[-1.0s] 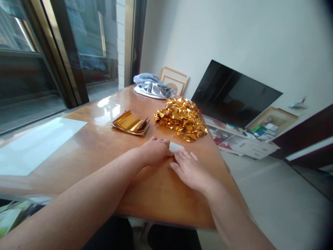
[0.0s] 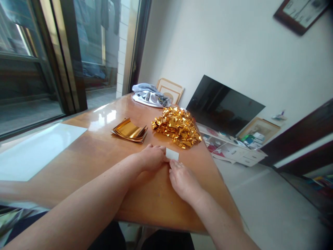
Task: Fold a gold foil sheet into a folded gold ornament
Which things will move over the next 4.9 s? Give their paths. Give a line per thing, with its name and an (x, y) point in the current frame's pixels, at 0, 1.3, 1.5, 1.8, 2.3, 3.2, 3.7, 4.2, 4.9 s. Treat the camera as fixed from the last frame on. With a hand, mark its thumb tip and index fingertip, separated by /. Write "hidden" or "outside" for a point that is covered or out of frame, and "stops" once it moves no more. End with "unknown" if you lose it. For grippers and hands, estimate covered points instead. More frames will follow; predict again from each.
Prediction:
gold foil sheet with white back: (172, 156) (171, 156) (169, 154) (169, 155) (169, 155) (170, 155) (171, 155) (168, 155) (175, 144)
right hand: (172, 170)/(169, 162) (169, 170)/(167, 165) (169, 170)/(167, 164) (168, 169)/(166, 165) (170, 171)/(168, 163) (175, 166)/(174, 171) (178, 157)/(180, 165) (173, 162)/(172, 159) (179, 150)/(179, 152)

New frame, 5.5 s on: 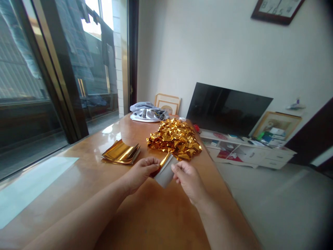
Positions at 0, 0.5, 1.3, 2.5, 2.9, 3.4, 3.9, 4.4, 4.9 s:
gold foil sheet with white back: (165, 171) (163, 186) (162, 188) (161, 188) (163, 188) (163, 188) (164, 187) (165, 183) (163, 179)
left hand: (162, 167)/(162, 169) (159, 174)/(161, 173) (155, 176)/(159, 178) (154, 188)/(154, 192) (156, 200)/(157, 188) (154, 194)/(155, 188) (156, 202)/(156, 186) (157, 190)/(156, 187) (161, 192)/(156, 186)
right hand: (174, 165)/(174, 173) (172, 176)/(173, 172) (172, 184)/(170, 186) (172, 194)/(167, 182) (173, 199)/(167, 184) (175, 199)/(168, 185) (174, 195)/(167, 181) (174, 198)/(170, 178) (172, 183)/(169, 185)

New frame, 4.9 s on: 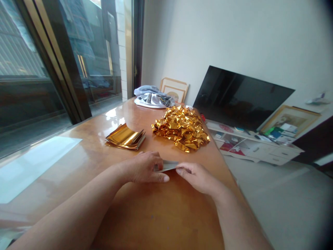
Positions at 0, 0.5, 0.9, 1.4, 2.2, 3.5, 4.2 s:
left hand: (167, 179)/(162, 173) (166, 163)/(161, 167) (165, 162)/(162, 165) (160, 163)/(162, 165) (157, 164)/(160, 164) (161, 170)/(160, 176) (157, 168)/(156, 175)
right hand: (178, 171)/(174, 173) (180, 166)/(181, 163) (172, 177)/(169, 175) (170, 184)/(167, 172) (169, 186)/(168, 169) stops

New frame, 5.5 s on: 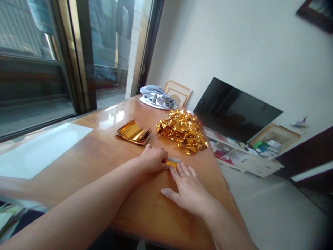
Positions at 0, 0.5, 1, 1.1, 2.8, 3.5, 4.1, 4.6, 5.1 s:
left hand: (169, 168)/(164, 163) (168, 168)/(164, 163) (168, 168)/(165, 163) (169, 168)/(165, 163) (160, 165)/(163, 166) (160, 164)/(162, 165) (161, 160)/(164, 155) (161, 160)/(160, 159) (163, 161)/(162, 160)
right hand: (163, 190)/(171, 166) (173, 189)/(179, 170) (182, 164)/(180, 167) (179, 165)/(178, 167) (162, 169)/(165, 167) (180, 174)/(185, 173) (182, 164)/(183, 164) (178, 164)/(179, 164) (180, 159)/(181, 157)

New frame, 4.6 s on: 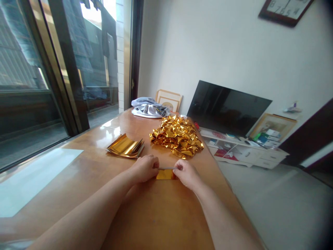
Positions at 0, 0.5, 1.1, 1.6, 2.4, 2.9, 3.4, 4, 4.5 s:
left hand: (156, 171)/(156, 170) (158, 171)/(158, 171) (159, 171)/(157, 167) (157, 172)/(156, 171) (153, 180)/(156, 179) (152, 179)/(155, 179) (154, 176)/(154, 180) stops
right hand: (175, 171)/(175, 171) (175, 166)/(176, 165) (170, 180)/(167, 176) (166, 183)/(162, 181) (163, 180)/(162, 181) (164, 176)/(167, 180) (164, 181)/(165, 181) (164, 176)/(167, 180) (165, 177)/(167, 178)

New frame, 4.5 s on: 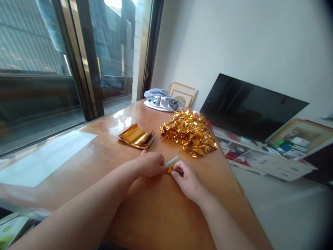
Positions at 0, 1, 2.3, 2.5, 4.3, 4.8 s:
left hand: (165, 169)/(160, 172) (166, 168)/(160, 170) (165, 169)/(169, 171) stops
right hand: (174, 172)/(176, 174) (174, 173)/(174, 175) (184, 179)/(176, 177) (178, 172)/(178, 173) unknown

